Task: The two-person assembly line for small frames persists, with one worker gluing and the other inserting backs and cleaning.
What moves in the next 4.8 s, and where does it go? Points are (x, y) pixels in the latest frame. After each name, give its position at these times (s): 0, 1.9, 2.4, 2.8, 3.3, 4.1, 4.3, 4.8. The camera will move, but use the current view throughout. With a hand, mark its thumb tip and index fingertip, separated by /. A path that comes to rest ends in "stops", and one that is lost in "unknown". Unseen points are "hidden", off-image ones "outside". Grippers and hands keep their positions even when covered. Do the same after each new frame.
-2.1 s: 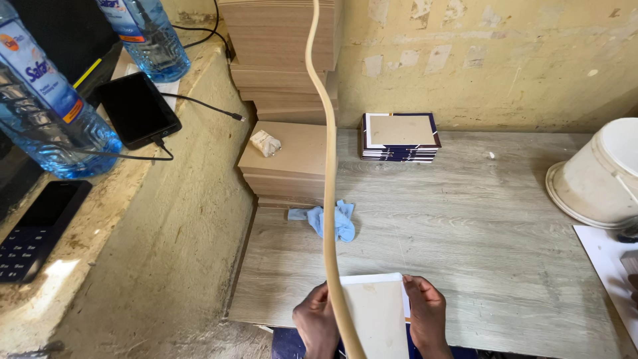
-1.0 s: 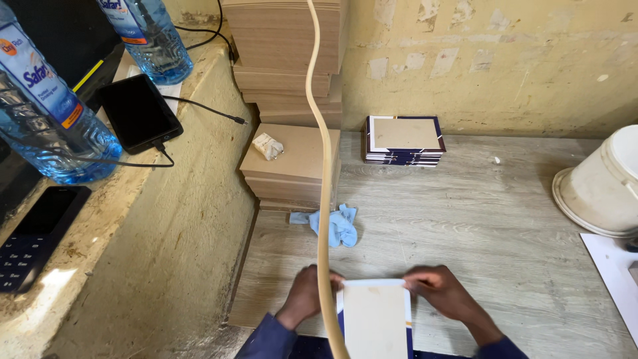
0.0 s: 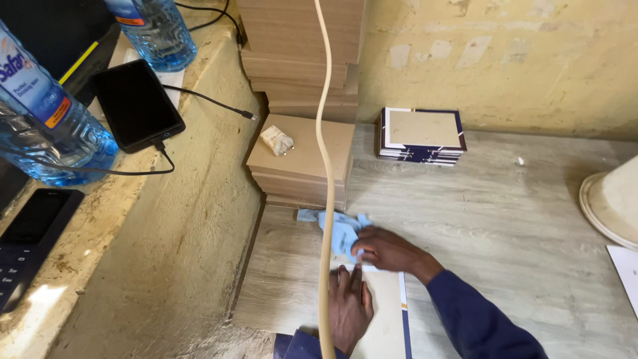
cardboard panel with navy and white printed cover: (379, 319) (366, 320) (370, 324) (371, 331) (375, 332) (382, 332) (386, 332) (388, 339)
light blue cloth: (341, 234) (322, 238) stops
right hand: (357, 265)/(355, 264) (396, 303)/(390, 301) (407, 292)/(399, 277) (405, 293)/(403, 281) (398, 295)/(398, 286) (421, 294)/(416, 301) (429, 294)/(422, 296) (429, 303)/(421, 304)

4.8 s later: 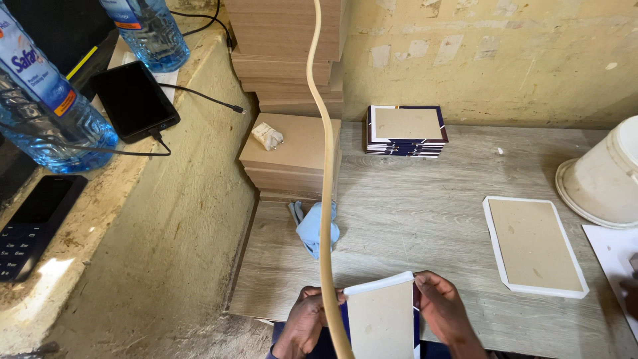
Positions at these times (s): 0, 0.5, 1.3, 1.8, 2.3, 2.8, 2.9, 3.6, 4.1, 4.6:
cardboard panel with navy and white printed cover: (382, 323) (363, 310) (369, 304) (371, 300) (370, 319) (404, 320) (427, 294) (403, 124) stops
light blue cloth: (314, 229) (314, 229) (313, 219) (344, 244) (326, 238) (325, 226) stops
left hand: (342, 304)/(337, 299) (333, 266)/(340, 267) (361, 285)/(354, 279) (360, 285)/(355, 280) (360, 294)/(359, 280) (377, 309)/(372, 288) (352, 293)/(349, 285) (345, 288)/(345, 284) (476, 313)/(480, 313) (528, 296)/(529, 297)
right hand: (420, 288)/(413, 289) (391, 274)/(386, 271) (335, 249)/(327, 256) (365, 265)/(366, 274) (338, 266)/(335, 272) (433, 340)/(433, 329) (450, 314)/(455, 318) (399, 144)/(383, 130) (546, 261)/(543, 258) (582, 350)/(573, 342)

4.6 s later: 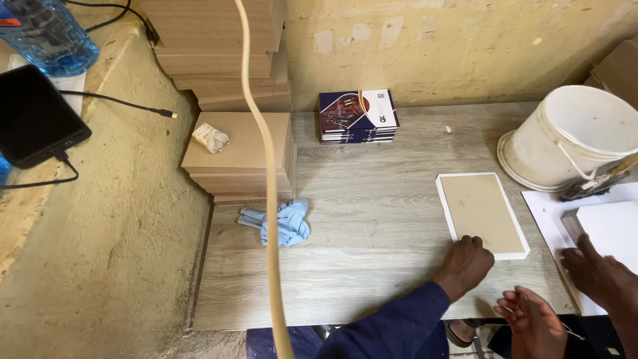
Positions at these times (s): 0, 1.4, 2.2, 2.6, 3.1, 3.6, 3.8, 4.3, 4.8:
cardboard panel with navy and white printed cover: (481, 215) (349, 318) (341, 290) (344, 289) (345, 290) (345, 291) (343, 289) (335, 290) (345, 297)
light blue cloth: (284, 223) (284, 223) (284, 223) (284, 223) (284, 223) (345, 242) (334, 241) (271, 242) (275, 230)
left hand: (479, 262)/(480, 263) (320, 324)/(307, 295) (324, 281)/(317, 259) (327, 277)/(315, 256) (329, 281)/(327, 254) (329, 283)/(325, 257) (326, 283)/(322, 257) (334, 287)/(332, 274) unknown
right hand: (526, 303)/(518, 297) (381, 309)/(377, 305) (330, 279)/(331, 265) (336, 281)/(352, 251) (333, 236)/(320, 227) (373, 259)/(368, 262) (355, 260)/(350, 263) (293, 255)/(294, 255) (383, 269)/(379, 259)

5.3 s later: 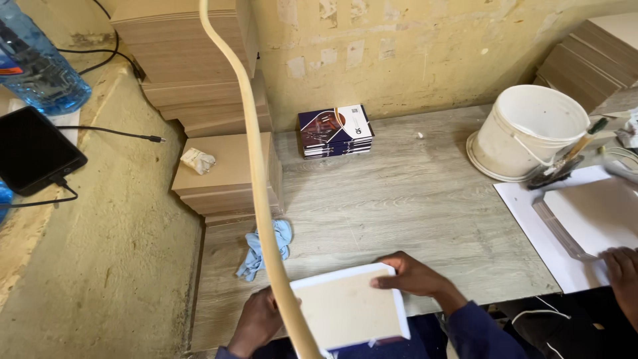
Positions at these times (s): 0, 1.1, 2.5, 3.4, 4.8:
cardboard panel with navy and white printed cover: (350, 309) (332, 302) (335, 306) (345, 313) (343, 310)
light blue cloth: (265, 248) (265, 248) (313, 267) (262, 236) (262, 236)
left hand: (301, 309)/(290, 313) (318, 299)/(312, 275) (320, 300)/(313, 283) (346, 342)/outside (302, 278)/(309, 273)
right hand: (371, 289)/(373, 287) (327, 299)/(322, 286) (327, 296)/(330, 295) (355, 291)/(360, 297) (373, 262)/(369, 255)

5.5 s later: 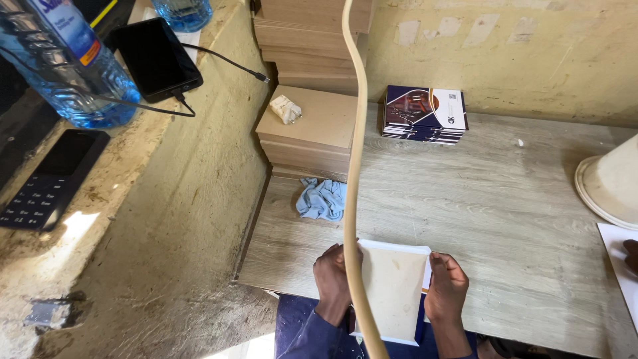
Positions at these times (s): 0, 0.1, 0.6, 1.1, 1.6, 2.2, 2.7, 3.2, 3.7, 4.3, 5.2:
cardboard panel with navy and white printed cover: (391, 293) (392, 292) (392, 293) (383, 291) (381, 295) (382, 296) (381, 301) (408, 315) (388, 306) (374, 297) (379, 304)
light blue cloth: (322, 199) (322, 199) (322, 199) (322, 199) (322, 199) (377, 237) (328, 223) (320, 199) stops
left hand: (359, 255)/(359, 271) (360, 254)/(358, 272) (360, 254)/(364, 264) (348, 240)/(349, 239) (372, 264)/(371, 236) (370, 263)/(369, 249) (374, 267)/(372, 264) (396, 333)/(391, 325) (374, 282)/(361, 251) (345, 265)/(344, 257) (351, 269)/(353, 260)
right hand: (436, 261)/(431, 262) (437, 261)/(433, 259) (438, 262)/(436, 265) (416, 250)/(408, 245) (394, 269)/(397, 258) (394, 247)/(393, 253) (347, 235)/(339, 234) (391, 275)/(413, 273) (433, 277)/(441, 256) (412, 266)/(414, 255) (420, 263)/(418, 254)

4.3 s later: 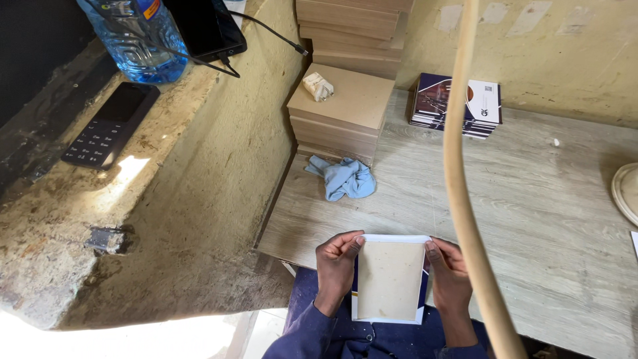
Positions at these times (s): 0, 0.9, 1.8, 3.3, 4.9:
cardboard panel with navy and white printed cover: (390, 278) (394, 285) (398, 279) (388, 274) (567, 80)
light blue cloth: (344, 178) (344, 178) (344, 178) (386, 203) (342, 184)
left hand: (364, 244)/(364, 237) (370, 248)/(372, 240) (373, 244)/(381, 249) (381, 255)/(378, 241) (352, 246)/(356, 242)
right hand: (430, 253)/(433, 243) (438, 251)/(437, 243) (449, 252)/(449, 246) (401, 231)/(404, 237) (544, 129)/(532, 138)

